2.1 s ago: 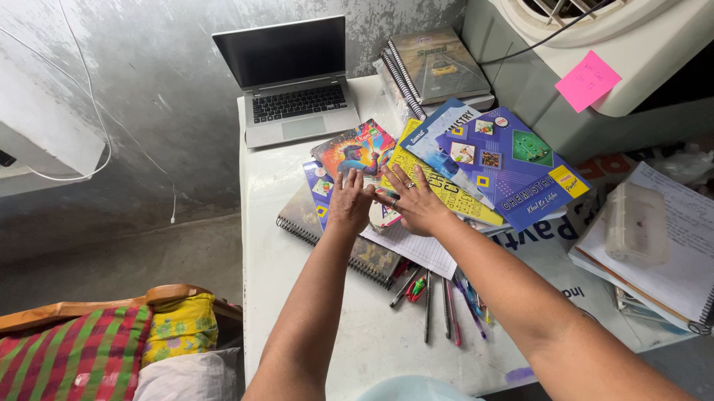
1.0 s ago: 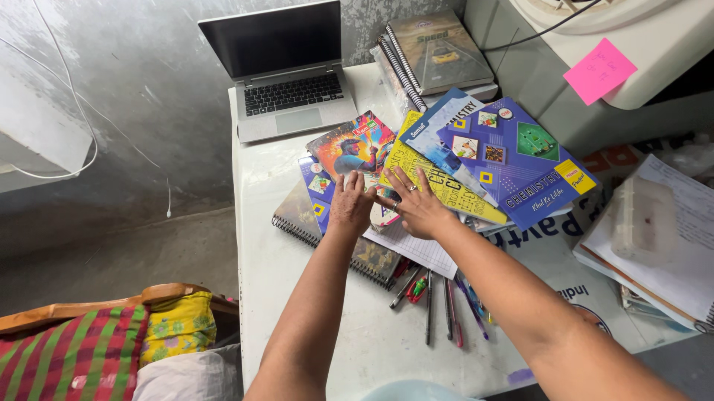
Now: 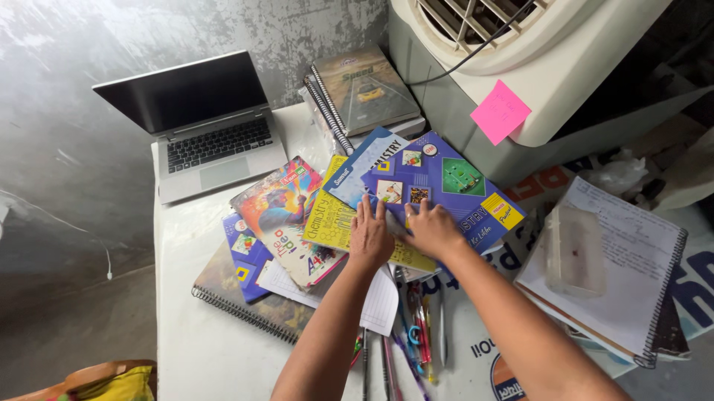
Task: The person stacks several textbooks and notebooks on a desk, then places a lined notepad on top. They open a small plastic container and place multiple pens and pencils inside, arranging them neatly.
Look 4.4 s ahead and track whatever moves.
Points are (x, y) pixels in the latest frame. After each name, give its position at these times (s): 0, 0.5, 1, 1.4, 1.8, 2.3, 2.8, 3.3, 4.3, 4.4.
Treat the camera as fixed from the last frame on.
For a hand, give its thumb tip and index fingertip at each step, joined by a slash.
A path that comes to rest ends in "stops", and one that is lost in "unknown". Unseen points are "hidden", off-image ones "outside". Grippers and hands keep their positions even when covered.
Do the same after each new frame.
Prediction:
purple chemistry notebook: (444, 192) (441, 200) (428, 203) (407, 201) (412, 195) (415, 188) (405, 192) (377, 217) (372, 223) (373, 225)
yellow chemistry notebook: (346, 221) (346, 221) (346, 221) (346, 221) (346, 221) (359, 221) (357, 245) (315, 232) hidden hidden
light blue chemistry notebook: (366, 169) (366, 169) (362, 163) (395, 134) hidden hidden hidden hidden hidden hidden
left hand: (388, 235)/(379, 200) (398, 199)/(367, 175) (383, 190)/(357, 194) (361, 192)/(327, 199) (363, 173)/(356, 181) (337, 206)/(310, 210) (320, 227)/(312, 216) (274, 203)/(284, 216) (346, 212)/(297, 233) (339, 214)/(296, 238)
right hand: (402, 237)/(409, 204) (426, 211)/(461, 164) (427, 183)/(450, 156) (420, 180)/(442, 149) (425, 172)/(450, 157) (418, 150)/(434, 147) (405, 147)/(414, 148) (382, 179)/(399, 181) (376, 198)/(398, 173) (377, 201)/(396, 178)

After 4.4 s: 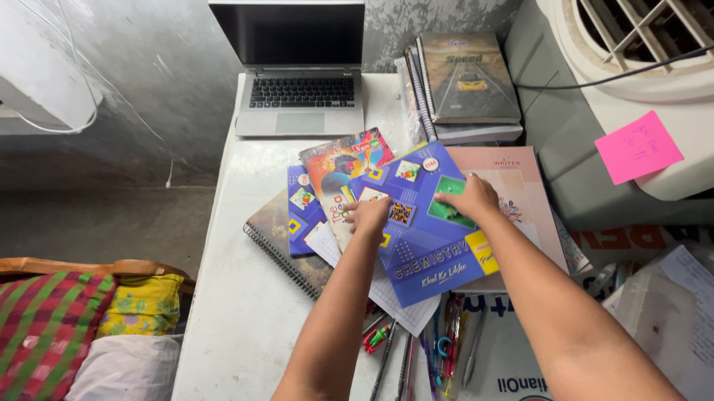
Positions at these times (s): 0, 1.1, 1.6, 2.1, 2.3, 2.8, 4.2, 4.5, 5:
purple chemistry notebook: (424, 223) (387, 171) (430, 125) (460, 105) (459, 102) (463, 87) (477, 63) stops
yellow chemistry notebook: hidden (312, 148) (365, 84) (410, 67) (411, 64) (416, 63) (424, 54) stops
colorful astronaut notebook: (344, 182) (344, 182) (344, 182) (344, 182) (344, 182) (344, 182) (367, 180) (369, 189) (370, 191)
left hand: (393, 201)/(342, 210) (345, 164)/(325, 160) (390, 112)/(378, 103) (415, 89)/(407, 78) (423, 98)/(411, 79) (435, 153)/(418, 96) (352, 140)/(325, 123) (348, 163)/(316, 148) (343, 165)/(290, 150)
right hand: (436, 201)/(462, 183) (405, 152)/(421, 147) (458, 113)/(467, 110) (496, 105)/(511, 99) (490, 103)/(504, 91) (460, 150)/(453, 107) (369, 186)/(403, 163) (385, 194)/(408, 181) (381, 205)/(404, 191)

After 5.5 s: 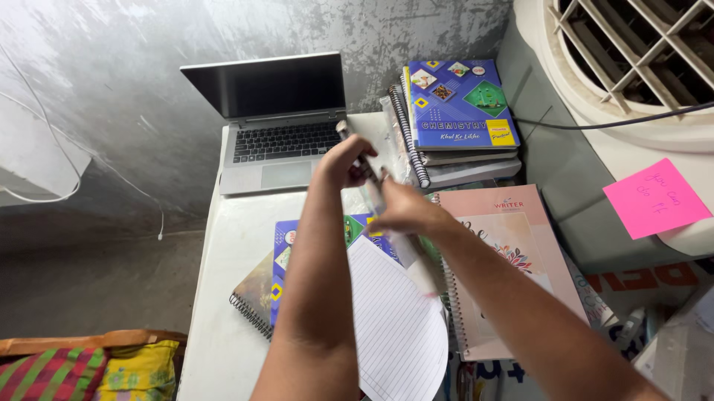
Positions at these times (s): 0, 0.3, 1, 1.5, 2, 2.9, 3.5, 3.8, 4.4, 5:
colorful astronaut notebook: (390, 217) (428, 148) (439, 94) (443, 83) (451, 72) (512, 90) stops
pink Be Creative spiral notebook: (504, 270) (504, 270) (504, 270) (504, 270) (504, 270) (505, 273) (476, 215) (463, 179) (465, 135) (461, 100)
left hand: (373, 149)/(366, 158) (394, 131)/(388, 129) (426, 165)/(391, 134) (421, 173)/(430, 138) (432, 166)/(413, 130) (466, 242)/(453, 230) (435, 193)/(417, 168) (422, 157)/(401, 131) (449, 230)/(454, 165) (446, 159)/(461, 132)
right hand: (370, 224)/(382, 186) (442, 147)/(439, 123) (445, 164)/(462, 128) (465, 166)/(457, 136) (467, 155)/(471, 123) (526, 247)/(566, 242) (508, 197)/(548, 178) (506, 228)/(506, 220) (505, 165)/(522, 175) (475, 160)/(466, 137)

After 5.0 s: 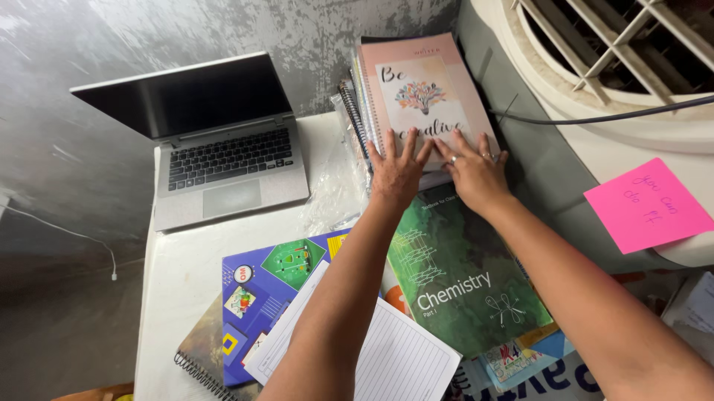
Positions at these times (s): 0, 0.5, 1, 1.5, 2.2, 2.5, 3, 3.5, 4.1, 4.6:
pink Be Creative spiral notebook: (424, 100) (418, 80) (434, 109) stops
white lined notepad: (357, 345) (357, 345) (357, 345) (358, 346) (340, 283) (331, 285) (343, 284) (339, 313) (333, 325) (320, 323)
purple chemistry notebook: (277, 290) (277, 290) (277, 290) (277, 290) (277, 290) (277, 290) (303, 324) (266, 325) (266, 354) (255, 368)
olive brown spiral notebook: (206, 354) (206, 354) (206, 354) (206, 354) (206, 354) (206, 354) (206, 354) (291, 388) (287, 391) (282, 395)
left hand: (414, 170)/(428, 138) (409, 145)/(424, 111) (358, 251)/(364, 211) (264, 347)/(215, 337) (327, 365)/(249, 311) (320, 388)/(262, 305) (271, 389)/(222, 319) (218, 377)/(191, 352) (234, 389)/(223, 398) (249, 393)/(198, 396)
right hand: (447, 169)/(434, 143) (441, 145)/(431, 117) (369, 285)/(375, 250) (356, 319)/(370, 307) (332, 250)/(315, 240) (331, 242)/(322, 233) (337, 271)/(342, 246) (334, 298)/(339, 267) (333, 305)/(347, 286) (318, 303)/(340, 285)

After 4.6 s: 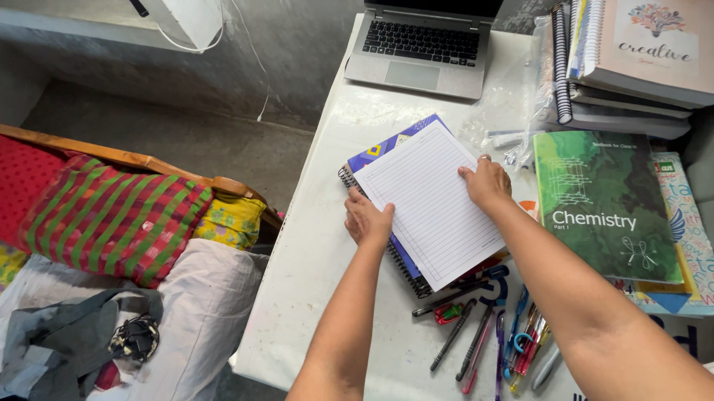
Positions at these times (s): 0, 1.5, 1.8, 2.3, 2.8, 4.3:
white lined notepad: (433, 204) (498, 170) (563, 119) (526, 105) (491, 113) (456, 140)
purple chemistry notebook: (411, 184) (494, 150) (584, 105) (547, 84) (550, 82) (527, 117)
olive brown spiral notebook: (390, 236) (433, 193) (524, 31) (473, 77) (440, 107) (518, 184)
left hand: (391, 206)/(353, 193) (453, 123)/(416, 116) (530, 70)/(501, 37) (497, 158)/(510, 81) (469, 193)/(491, 127) (651, 366)/outside
right hand: (461, 170)/(481, 167) (526, 147)/(521, 167) (598, 133)/(586, 140) (541, 108)/(542, 132) (528, 138)/(539, 139) outside

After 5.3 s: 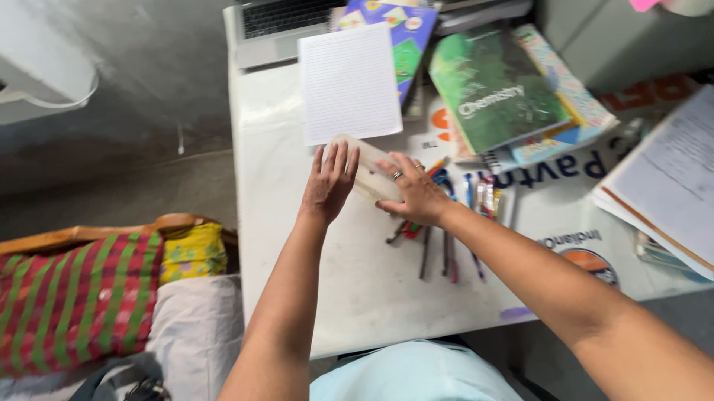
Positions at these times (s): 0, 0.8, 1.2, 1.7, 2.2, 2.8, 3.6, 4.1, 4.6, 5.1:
clear plastic pencil box: (368, 169) (332, 191) (323, 183) (375, 184) (389, 190) (397, 192) (368, 165) (372, 172) (342, 138) (347, 139)
orange and black pens: hidden hidden hidden (365, 200) (373, 196) (366, 195) (468, 202) stops
left hand: (343, 173)/(352, 145) (312, 209)/(321, 187) (320, 202)/(272, 163) (339, 186)/(335, 176) (353, 192)/(353, 192) (352, 176)/(352, 180) (318, 140)/(326, 147) (326, 136)/(340, 141) (298, 109)/(298, 119) (371, 155)/(344, 115)
right hand: (378, 207)/(378, 160) (350, 211)/(341, 190) (350, 197)/(347, 177) (419, 164)/(420, 151) (375, 219)/(383, 200) (369, 208)/(378, 209) (360, 207)/(363, 168) (318, 212)/(328, 150) (334, 171)/(332, 164) (376, 132)/(364, 139)

